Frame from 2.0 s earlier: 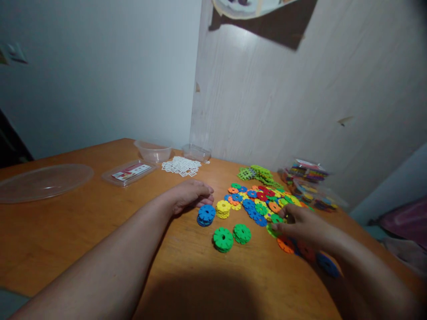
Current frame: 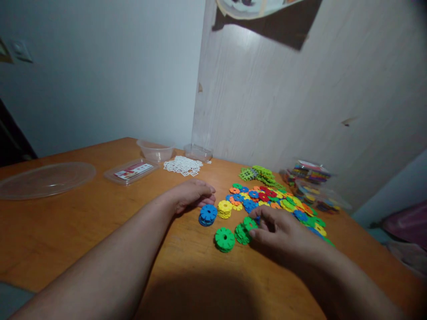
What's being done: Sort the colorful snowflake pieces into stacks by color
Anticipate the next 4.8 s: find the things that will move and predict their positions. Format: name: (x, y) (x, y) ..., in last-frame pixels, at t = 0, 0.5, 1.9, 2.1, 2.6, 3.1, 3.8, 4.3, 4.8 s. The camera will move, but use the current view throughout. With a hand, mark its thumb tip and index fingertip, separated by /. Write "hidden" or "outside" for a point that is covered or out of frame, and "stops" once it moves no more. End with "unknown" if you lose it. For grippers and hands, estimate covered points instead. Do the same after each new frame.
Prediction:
green snowflake disc: (250, 225) (244, 232) stops
blue snowflake disc: (262, 221) (262, 221) (256, 215) (257, 215) (259, 228) (259, 230) (259, 230) (259, 230) hidden
blue snowflake disc: hidden hidden hidden hidden hidden (261, 217) (264, 216) (266, 218) (261, 228)
right hand: (253, 232)/(254, 230) (273, 212)/(271, 212) (255, 218)/(260, 213) (256, 218)/(260, 214) (263, 231)/(265, 226) (264, 224)/(270, 223) (265, 222)/(265, 216) (267, 222)/(273, 216) (262, 220)/(267, 225)

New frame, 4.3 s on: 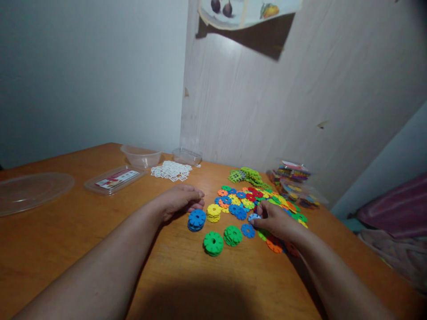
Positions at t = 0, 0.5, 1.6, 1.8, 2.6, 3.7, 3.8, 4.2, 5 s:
blue snowflake disc: (254, 219) (249, 229) (248, 231) (248, 231) hidden hidden hidden hidden hidden
blue snowflake disc: (241, 213) (241, 213) (242, 211) (250, 224) (248, 231) (248, 231) (248, 231) (248, 231) hidden
blue snowflake disc: (234, 209) (234, 209) (234, 209) (234, 209) (240, 212) (239, 211) (238, 211) (239, 211) (249, 228)
right hand: (255, 223)/(260, 217) (249, 222)/(254, 225) (242, 214)/(245, 212) (253, 230)/(254, 227) (239, 215)/(249, 216) (238, 210)/(250, 218) (239, 211)/(248, 217) (237, 211)/(250, 218) (255, 224)/(263, 224)

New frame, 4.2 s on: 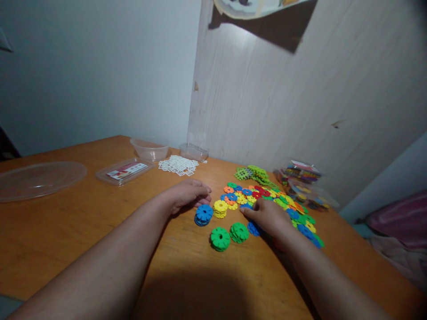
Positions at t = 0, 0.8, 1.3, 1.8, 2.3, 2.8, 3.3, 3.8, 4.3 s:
blue snowflake disc: (246, 208) (257, 226) (256, 226) (255, 226) (257, 232) (257, 257) (209, 276) (184, 246) (190, 237)
right hand: (243, 208)/(256, 216) (261, 222)/(270, 223) (256, 234)/(258, 227) (257, 233)/(258, 228) (261, 242)/(259, 232) (267, 270)/(264, 259) (210, 285)/(216, 281) (179, 256)/(193, 247) (181, 270)/(183, 259)

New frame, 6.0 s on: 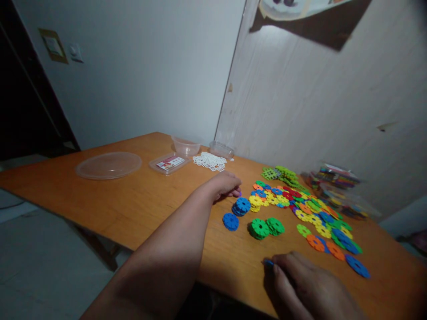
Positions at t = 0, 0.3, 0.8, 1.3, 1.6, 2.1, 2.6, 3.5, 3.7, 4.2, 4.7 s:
blue snowflake disc: (270, 263) (238, 237) (230, 219) stops
orange snowflake disc: (315, 243) (315, 243) (315, 243) (315, 243) (313, 240) (303, 237) (281, 223) (281, 223) (281, 223) (281, 223) hidden
orange snowflake disc: hidden hidden hidden hidden hidden hidden hidden (310, 205) (311, 205) (292, 215) (283, 225)
right hand: (272, 273)/(275, 281) (245, 246)/(245, 251) (233, 229)/(235, 236) (310, 240)/(308, 238) (313, 242)/(313, 239) (304, 239)/(310, 241) (311, 201)/(308, 203) (312, 210)/(309, 212) (312, 209)/(310, 211) (301, 211)/(301, 217) (298, 213)/(296, 215)

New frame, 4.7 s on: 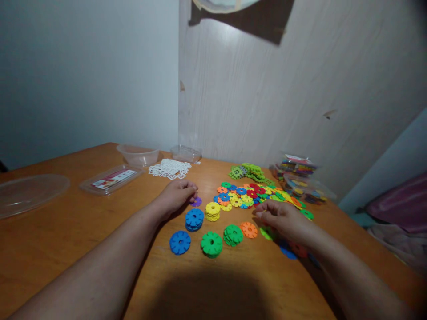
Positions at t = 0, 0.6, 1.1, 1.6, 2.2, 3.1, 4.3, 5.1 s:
orange snowflake disc: (298, 249) (298, 249) (299, 244) (257, 227) (249, 230) stops
blue snowflake disc: (288, 251) (288, 251) (288, 251) hidden hidden (279, 243) (315, 254) (284, 257)
right hand: (260, 214)/(260, 216) (285, 216)/(290, 219) (299, 253)/(300, 247) (256, 220)/(265, 229) (253, 231)/(255, 231) (282, 246)/(285, 239) (316, 255)/(320, 259) (284, 257)/(278, 257)

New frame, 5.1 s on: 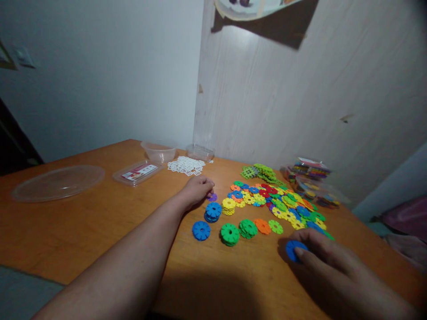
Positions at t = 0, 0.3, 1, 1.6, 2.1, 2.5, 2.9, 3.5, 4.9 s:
blue snowflake disc: (296, 252) (261, 263) (257, 263) (257, 263) (257, 263) (257, 263) hidden hidden hidden
blue snowflake disc: (316, 229) (316, 229) (316, 229) (315, 226) (306, 233) (295, 247) (262, 260) (257, 259) hidden
blue snowflake disc: hidden hidden hidden hidden hidden (323, 233) (323, 233) (322, 234) (257, 261)
right hand: (297, 250)/(291, 251) (261, 260)/(259, 264) (313, 243)/(320, 248) (313, 227)/(313, 226) (312, 234)/(308, 231) (299, 244)/(294, 248) (269, 254)/(271, 257) (324, 231)/(328, 235) (315, 237)/(319, 245)

